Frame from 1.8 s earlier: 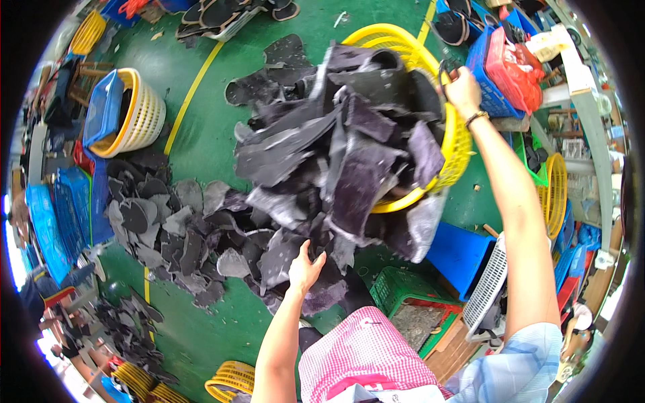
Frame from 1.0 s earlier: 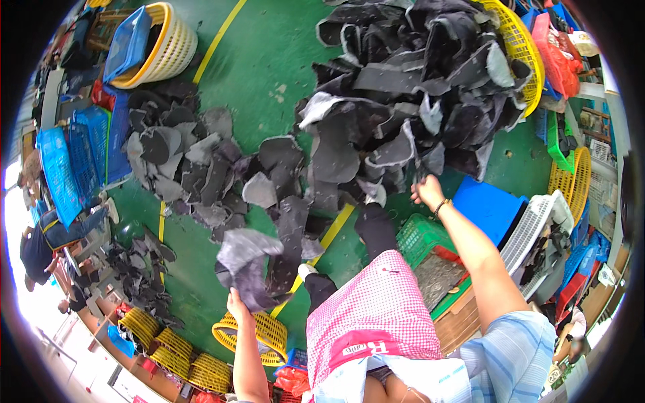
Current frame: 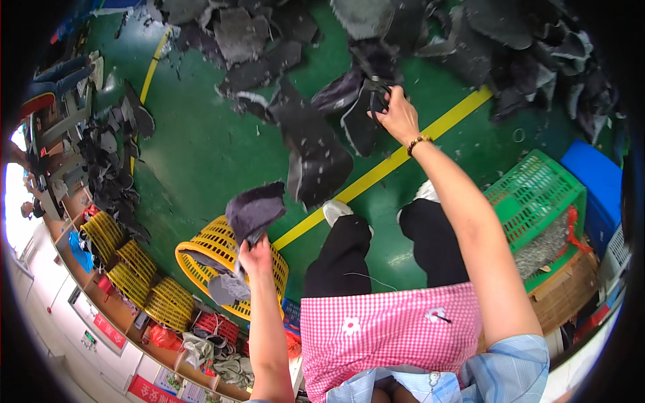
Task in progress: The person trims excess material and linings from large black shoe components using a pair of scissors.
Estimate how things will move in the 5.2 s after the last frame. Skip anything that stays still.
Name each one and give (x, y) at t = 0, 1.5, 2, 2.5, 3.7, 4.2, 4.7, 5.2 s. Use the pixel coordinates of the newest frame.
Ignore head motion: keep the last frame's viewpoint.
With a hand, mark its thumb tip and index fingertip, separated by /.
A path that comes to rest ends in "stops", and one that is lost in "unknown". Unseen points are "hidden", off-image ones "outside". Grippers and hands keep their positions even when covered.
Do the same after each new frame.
black scissors: (378, 96) (353, 159) (326, 150) (425, 144) (353, 166) (336, 157) (388, 123) (403, 133)
black fur-lined boot piece: (254, 212) (289, 155) (274, 166) (260, 161) (250, 164) stops
black fur-lined boot piece: (312, 151) (341, 152) (341, 152) (341, 152) (302, 176) (293, 194) (267, 203) (267, 203)
black fur-lined boot piece: (371, 18) (371, 18) (371, 18) (371, 18) (341, 106) (327, 108) (329, 108) (332, 161)
black fur-lined boot piece: hidden (463, 100) (463, 100) (463, 100) (406, 133) (409, 120) stops
left hand: (244, 240)/(247, 228) (318, 153)/(301, 136) (290, 173)/(285, 152) (255, 141)/(251, 127) (292, 181)/(287, 170) (288, 205)/(280, 197) (341, 122)/(320, 88) (332, 166)/(332, 153)
right hand: (372, 112)/(391, 95) (346, 153)/(356, 174) (316, 150)/(329, 164) (407, 146)/(436, 148) (348, 175)/(373, 176) (330, 165)/(354, 170) (383, 122)/(387, 138) (395, 129)/(405, 148)

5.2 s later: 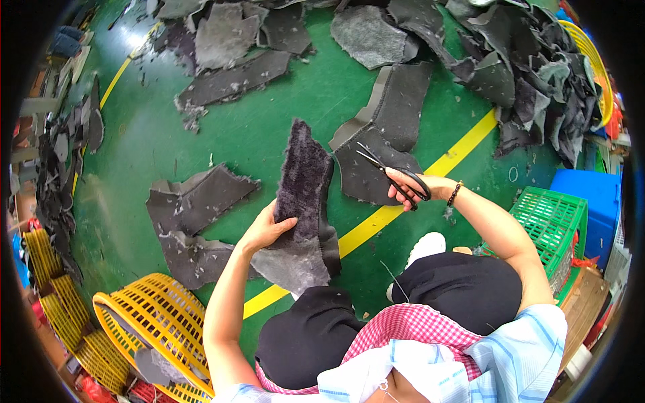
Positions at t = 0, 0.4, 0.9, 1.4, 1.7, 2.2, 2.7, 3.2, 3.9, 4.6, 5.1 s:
black scissors: (395, 175) (356, 164) (384, 129) (344, 174) (373, 199) (331, 224) (308, 227) (399, 134) (317, 213) (313, 231) (334, 199)
black fur-lined boot piece: (300, 212) (292, 211) (211, 241) (185, 267) (185, 267) (185, 267) (185, 267) (185, 267) hidden hidden hidden
black fur-lined boot piece: (381, 136) (381, 136) (369, 142) (329, 190) (296, 230) (247, 238) (227, 250) (193, 264) stops
black fur-lined boot piece: (373, 35) (373, 35) (373, 35) (341, 93) (324, 150) (288, 157) (288, 157) (336, 149) (255, 225) (253, 255) (235, 259)
black fur-lined boot piece: hidden hidden hidden (406, 59) (404, 98) (391, 100) (391, 100) (408, 85) (256, 155) (256, 155) (276, 137)
left hand: (299, 220)/(299, 204) (286, 222)/(285, 200) (245, 266)/(234, 235) (327, 206)/(294, 172) (259, 264)/(250, 260) (254, 235)/(222, 200) (272, 238)/(258, 229) (311, 187)/(312, 169) (263, 209)/(231, 191) (271, 235)/(268, 225) (290, 197)/(273, 161)
right hand: (387, 168)/(396, 196) (341, 155)/(360, 186) (381, 154)/(389, 121) (339, 198)/(354, 178) (363, 209)/(384, 208) (321, 223)/(345, 240) (299, 231)/(328, 240) (386, 127)/(400, 144) (311, 220)/(335, 221) (303, 240)/(327, 231) (331, 211)/(338, 208)

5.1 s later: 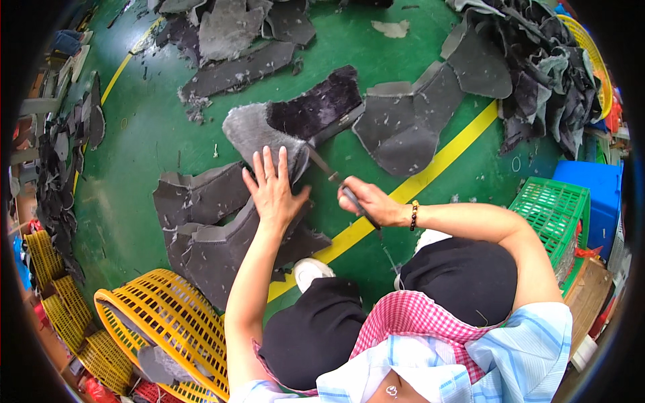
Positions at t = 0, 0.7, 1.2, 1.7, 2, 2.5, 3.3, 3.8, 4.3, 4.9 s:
black scissors: (343, 186) (350, 199) (367, 201) (364, 201) (412, 128) (355, 160) (384, 168) (452, 178) (401, 206) (515, 138)
black fur-lined boot piece: (290, 119) (254, 236) (256, 234) (270, 218) (251, 236) hidden hidden hidden hidden hidden
black fur-lined boot piece: (408, 121) (344, 161) (362, 172) (362, 172) (364, 184) (274, 231) (300, 186) stops
black fur-lined boot piece: (479, 60) (430, 116) (450, 112) (450, 112) (446, 107) (398, 133) (390, 152) (299, 229) (266, 242) (238, 217)
black fur-lined boot piece: hidden hidden hidden hidden (471, 69) (471, 69) (471, 69) (437, 113) (394, 124) (394, 124)
left hand: (297, 187)/(281, 150) (194, 260)/(180, 245) (301, 208)/(275, 192) (294, 204)/(267, 178) (355, 159)/(345, 142) (228, 230)/(220, 223) (289, 199)/(260, 152) (264, 229)/(263, 227) (239, 246)/(236, 243) (382, 197)/(390, 140)
right hand: (340, 198)/(346, 197) (338, 203)/(360, 212) (361, 211)/(378, 210) (355, 206)/(377, 214) (398, 131)/(404, 132) (357, 173)/(374, 166) (378, 173)/(387, 185) (451, 185)/(443, 194) (400, 217)/(409, 220) (497, 129)/(504, 134)

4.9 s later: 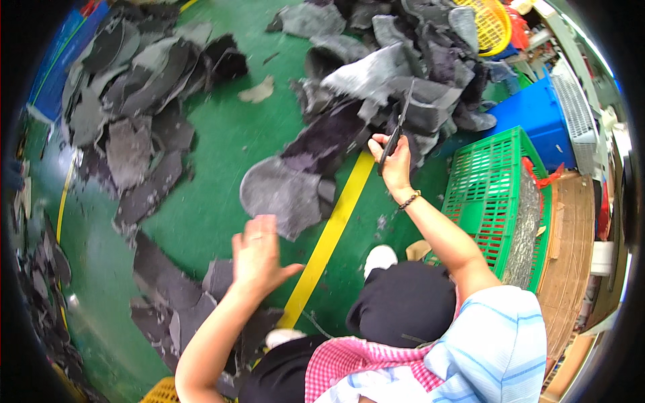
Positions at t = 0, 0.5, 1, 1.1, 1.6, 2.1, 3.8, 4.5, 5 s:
black scissors: (395, 136) hidden hidden hidden hidden hidden (292, 200) (262, 233) (380, 129)
black fur-lined boot piece: (297, 176) (265, 181) (119, 311) (152, 343) (244, 248) (234, 291) (199, 310) (185, 322) (164, 285)
black fur-lined boot piece: hidden (388, 79) (219, 182) (229, 192) hidden hidden (242, 151) (242, 151) (214, 256)
black fur-lined boot piece: hidden hidden hidden hidden hidden hidden (315, 140) (315, 140) (278, 113)
left hand: (294, 264)/(272, 214) (191, 188)/(204, 159) (84, 353)/(77, 346) (115, 378)/(108, 370) (192, 283)/(189, 268) (195, 314)/(195, 307) (180, 323)/(166, 325) (169, 338)/(145, 319) (181, 250)/(178, 248)
right hand: (371, 141)/(383, 140) (485, 81)/(490, 79) unknown

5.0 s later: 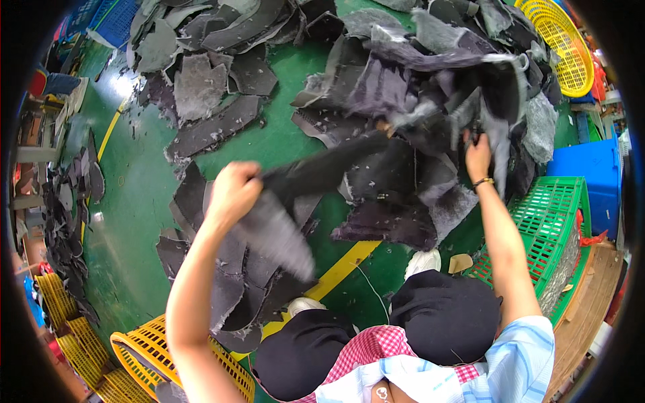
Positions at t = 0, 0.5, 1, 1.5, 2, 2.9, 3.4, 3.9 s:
black scissors: (474, 136) (378, 207) (319, 224) (383, 187) (442, 115) (437, 134) (555, 35) (578, 39)
black fur-lined boot piece: (292, 199) (252, 271) (246, 266) (260, 265) stops
black fur-lined boot piece: (385, 86) (313, 151) (313, 151) (327, 147) (371, 123) (371, 123) (325, 129) (323, 162)
left hand: (254, 184)/(250, 181) (205, 275)/(208, 264) (248, 306)/(240, 286) (315, 177)/(299, 170) outside/(412, 397) (441, 230)/(425, 204) (289, 169)/(301, 156) (359, 230)/(364, 223)
right hand: (467, 130)/(477, 137) (378, 213)/(384, 236) (310, 236)/(337, 238) (379, 193)/(393, 185) (432, 133)/(437, 122) (419, 146)/(430, 137) (548, 35)/(544, 35) unknown

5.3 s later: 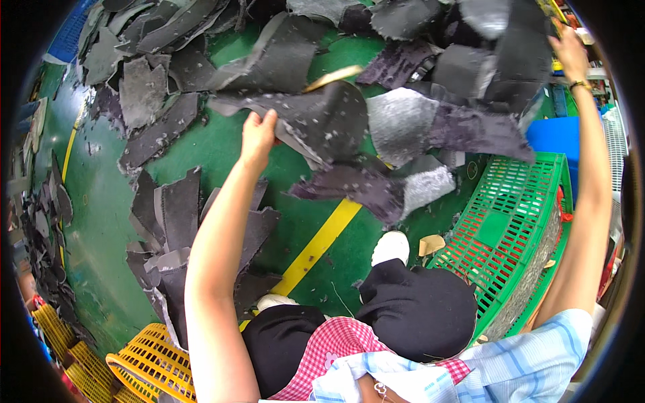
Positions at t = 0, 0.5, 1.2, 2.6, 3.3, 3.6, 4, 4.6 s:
black scissors: hidden (388, 190) (384, 171) (313, 244) (355, 192) (351, 206) (331, 206) (356, 213)
black fur-lined boot piece: (307, 121) (263, 135) (286, 154) stops
black fur-lined boot piece: (375, 191) (375, 191) (342, 221) (327, 266) (333, 240) (331, 245) (331, 246) (319, 250)
left hand: (279, 110)/(281, 111) (207, 137)/(211, 136) (299, 214)/(281, 198) (301, 217)/(287, 220) (299, 221)/(273, 206) (296, 240)/(287, 230) (297, 245)/(286, 234) (266, 209)/(244, 203)
right hand: (542, 34)/(553, 32) (402, 197)/(402, 182) (373, 179)/(383, 181) (315, 252)/(315, 237) (332, 202)/(355, 196) (348, 228)/(365, 202) (329, 227)/(358, 214) (334, 231)/(351, 209)

